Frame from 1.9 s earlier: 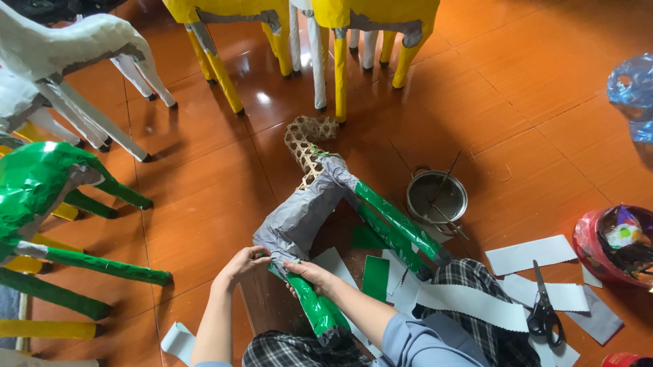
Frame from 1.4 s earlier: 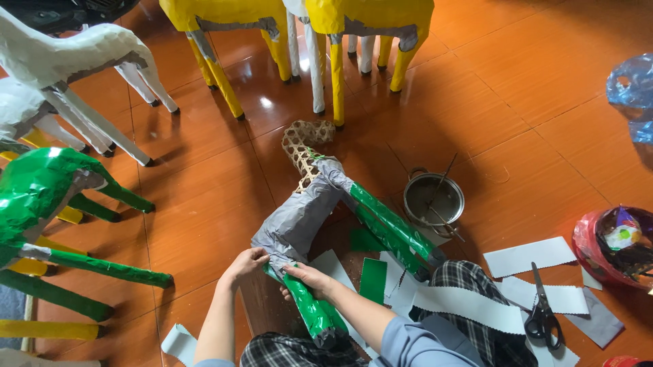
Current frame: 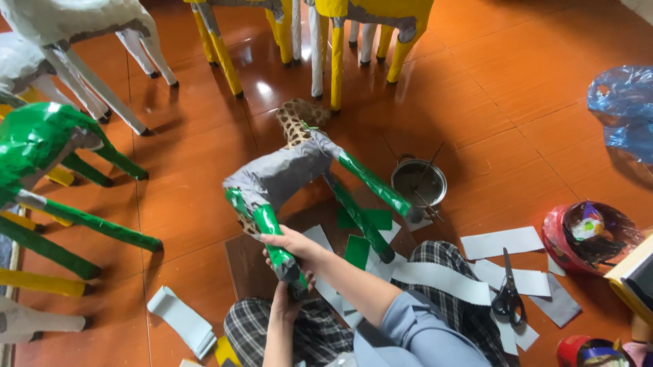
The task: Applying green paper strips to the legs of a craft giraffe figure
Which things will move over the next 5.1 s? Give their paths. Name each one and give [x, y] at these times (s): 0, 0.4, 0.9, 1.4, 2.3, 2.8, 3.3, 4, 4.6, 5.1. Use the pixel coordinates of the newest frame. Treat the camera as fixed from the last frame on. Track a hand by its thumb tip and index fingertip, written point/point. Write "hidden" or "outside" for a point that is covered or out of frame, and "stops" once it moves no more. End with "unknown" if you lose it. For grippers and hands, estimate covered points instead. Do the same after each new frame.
woven bamboo giraffe figure with green legs: [288, 175] [165, 158] [175, 227] [193, 226] [185, 221] stops
green paper strip with white back (first): hidden hidden hidden hidden hidden hidden [419, 304] [427, 258] [391, 231] [358, 275]
stack of long white-backed paper strips: [441, 277] [441, 277] [441, 277] [441, 277] [435, 277] [441, 291] [443, 313] [438, 293] stops
left hand: [289, 270]/[300, 262] [231, 296]/[207, 284] [227, 326]/[198, 316] [226, 324]/[194, 312] [231, 361]/outside [368, 302]/[368, 287] [401, 293]/[400, 296] [398, 254]/[398, 260] [364, 224]/[376, 223] [355, 263]/[356, 262]
right hand: [262, 237]/[266, 235] [253, 269]/[237, 242] [248, 295]/[241, 274] [258, 306]/[259, 267] [392, 249]/[405, 260] [404, 278]/[402, 272] [427, 294]/[427, 291] [440, 234]/[429, 219] [390, 188]/[383, 179] [357, 253]/[362, 257]

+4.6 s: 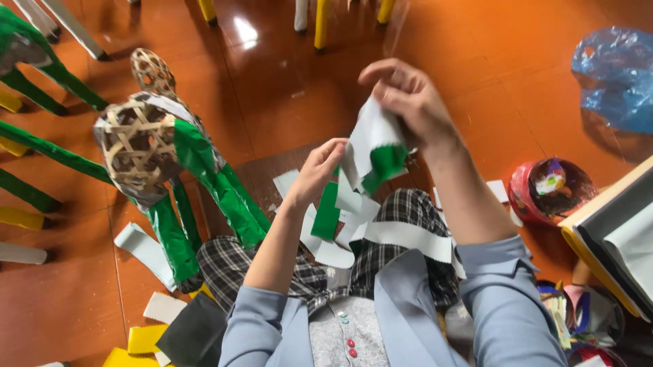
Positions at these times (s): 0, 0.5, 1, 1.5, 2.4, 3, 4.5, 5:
green paper strip with white back (first): [369, 148] [333, 205] [316, 222] [311, 231] [307, 181] [303, 189] [297, 194] [295, 193]
thin glue brush: [405, 150] [405, 150] [405, 150] [405, 150] [405, 150] [406, 144] [294, 160] [306, 205]
left hand: [343, 145]/[354, 148] [330, 194]/[332, 192] [321, 211]/[317, 216] [316, 214]/[311, 225] [314, 230]/[309, 220] [304, 222]/[302, 219] [308, 232]/[302, 230] [304, 230]/[302, 227]
right hand: [372, 92]/[365, 82] [333, 183]/[338, 188] [318, 204]/[326, 212] [353, 177]/[349, 184] [310, 131]/[311, 129] [416, 156]/[411, 152] [313, 171]/[307, 168] [333, 222]/[318, 208]

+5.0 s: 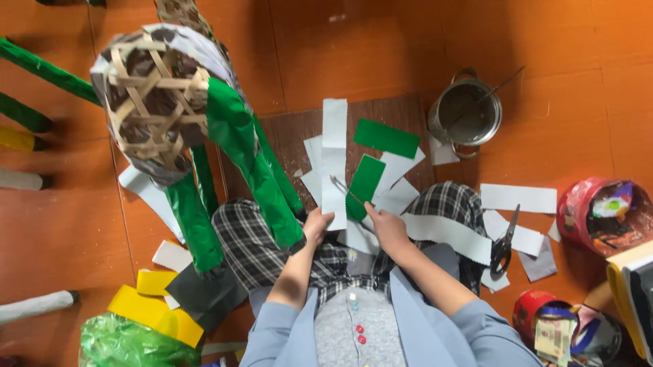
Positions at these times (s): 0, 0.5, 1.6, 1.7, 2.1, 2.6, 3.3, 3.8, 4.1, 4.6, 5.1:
green paper strip with white back (first): [334, 166] [342, 156] [340, 227] [274, 260] [254, 314] [197, 176] [178, 170] [180, 164] [181, 159] [196, 163] [142, 163]
thin glue brush: [350, 193] [389, 228] [465, 147] stops
left hand: [338, 212]/[334, 205] [348, 182]/[350, 180] [309, 216]/[335, 173] [236, 252]/[235, 209] [214, 306]/[213, 302] [152, 194]/[166, 195] [117, 198]/[115, 197] [139, 191]/[143, 186] [184, 186]/[161, 168] [161, 160]/[173, 174] [171, 177]/[126, 166]
right hand: [380, 221]/[365, 202] [408, 257]/[402, 243] [377, 286]/[387, 284] [371, 319]/[377, 312] [318, 333]/[315, 327] [204, 177]/[204, 175] [207, 134]/[200, 130] [198, 145]/[202, 142] [192, 155]/[198, 151] [222, 162]/[218, 162] [138, 150]/[145, 151]

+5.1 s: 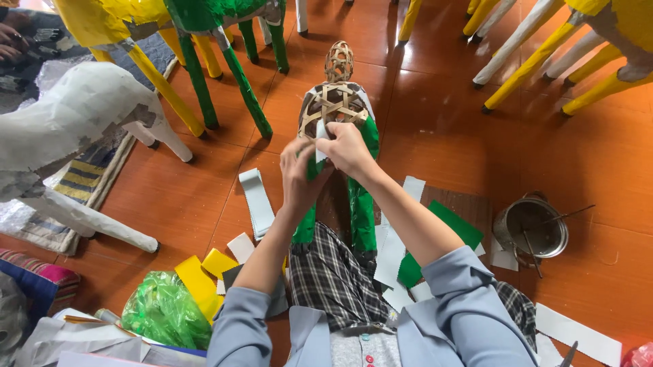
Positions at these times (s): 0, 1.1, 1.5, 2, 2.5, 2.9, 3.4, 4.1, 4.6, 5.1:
woven bamboo giraffe figure with green legs: [337, 120] [346, 132] [342, 130] [333, 132] [332, 131] [336, 134] [334, 130] stops
green paper strip with white back (first): [320, 148] [318, 155] [315, 156] [308, 167] [304, 175] [311, 165] [315, 161] [315, 154] stops
green paper strip with white back (second): [408, 199] [408, 199] [408, 199] [408, 199] [408, 199] [408, 199] [408, 199] [401, 224] [405, 228] [395, 232]
left hand: [332, 163]/[317, 144] [298, 134]/[296, 131] [301, 133]/[309, 135] [316, 192]/[297, 177] [323, 224]/[300, 192] [304, 226]/[297, 200] [287, 234]/[304, 216] [386, 262]/[386, 263] [395, 259]/[396, 261] [392, 266]/[392, 258]
right hand: [321, 141]/[322, 143] [333, 156]/[338, 125] [327, 154]/[333, 122] [319, 158]/[325, 128] [301, 170]/[290, 159] [388, 196]/[387, 176] [390, 250]/[394, 215] [386, 272]/[392, 262] [388, 275]/[395, 266] [534, 261]/[540, 252]

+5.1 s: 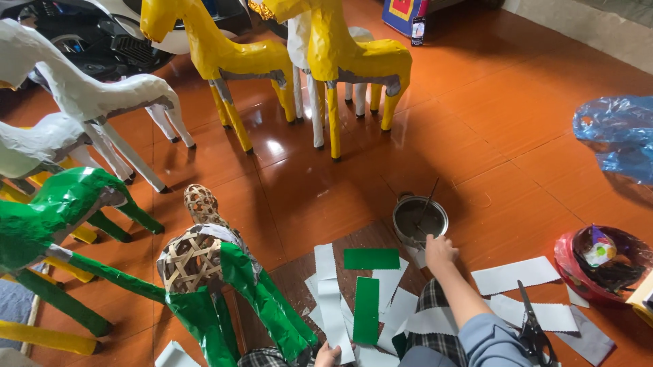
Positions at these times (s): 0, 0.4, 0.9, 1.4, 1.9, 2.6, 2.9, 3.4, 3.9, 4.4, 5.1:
thin glue brush: [424, 236] [416, 242] [407, 251] [381, 231] [335, 274] [337, 279] [349, 313] [340, 259] [345, 244] [404, 241] [359, 297]
left hand: [345, 342]/[342, 333] [340, 340]/[343, 331] [340, 346]/[337, 331] [338, 336]/[341, 329] [345, 349]/[339, 339] [342, 358]/[336, 346] [343, 357]/[338, 344] [341, 353]/[330, 345] [341, 356]/[337, 342] [342, 352]/[343, 339] [343, 346]/[342, 333]
right hand: [431, 251]/[430, 241] [430, 249]/[424, 252] [409, 256]/[401, 259] [394, 252]/[387, 254] [355, 283]/[348, 281] [363, 293]/[352, 283] [369, 323]/[363, 318] [362, 284]/[354, 272] [362, 267]/[355, 255] [403, 256]/[404, 251] [381, 307]/[367, 300]

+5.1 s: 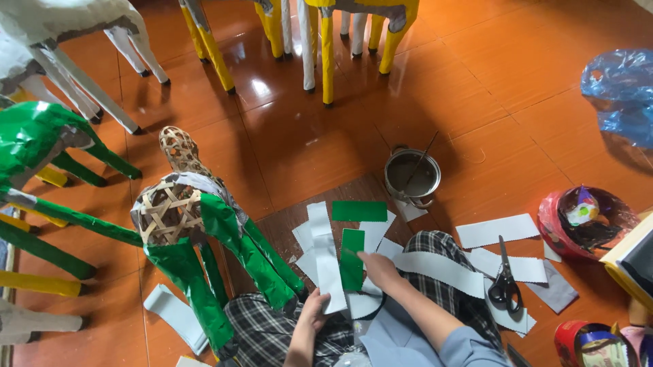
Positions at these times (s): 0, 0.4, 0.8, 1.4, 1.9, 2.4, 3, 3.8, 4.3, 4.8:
woven bamboo giraffe figure with green legs: [184, 212] [184, 212] [184, 212] [184, 212] [184, 212] [179, 220] [200, 231] [192, 230] stops
green paper strip with white back (first): [171, 256] [171, 256] [171, 256] [171, 256] [171, 256] [170, 265] [189, 274] stops
green paper strip with white back (second): [325, 258] [329, 217] [331, 211] [335, 218] [370, 224] [368, 243] [296, 246] [273, 251] [255, 255] [221, 269]
thin glue brush: [350, 252] [367, 248] [383, 254] [425, 202] stops
left hand: [332, 296]/[331, 283] [325, 220]/[317, 215] [323, 221]/[319, 209] [335, 225]/[326, 212] [337, 274]/[344, 269] [280, 290]/[270, 284] [242, 308]/[280, 280] [225, 254]/[239, 271] [229, 269]/[254, 264] [239, 263]/[253, 261]
right hand: [372, 263]/[358, 255] [390, 272]/[382, 261] [404, 274]/[392, 260] [370, 230]/[362, 228] [391, 231]/[385, 216] [381, 242]/[378, 238] [303, 240]/[295, 231] [304, 233]/[303, 231] [250, 261]/[247, 261] [221, 258]/[223, 256]

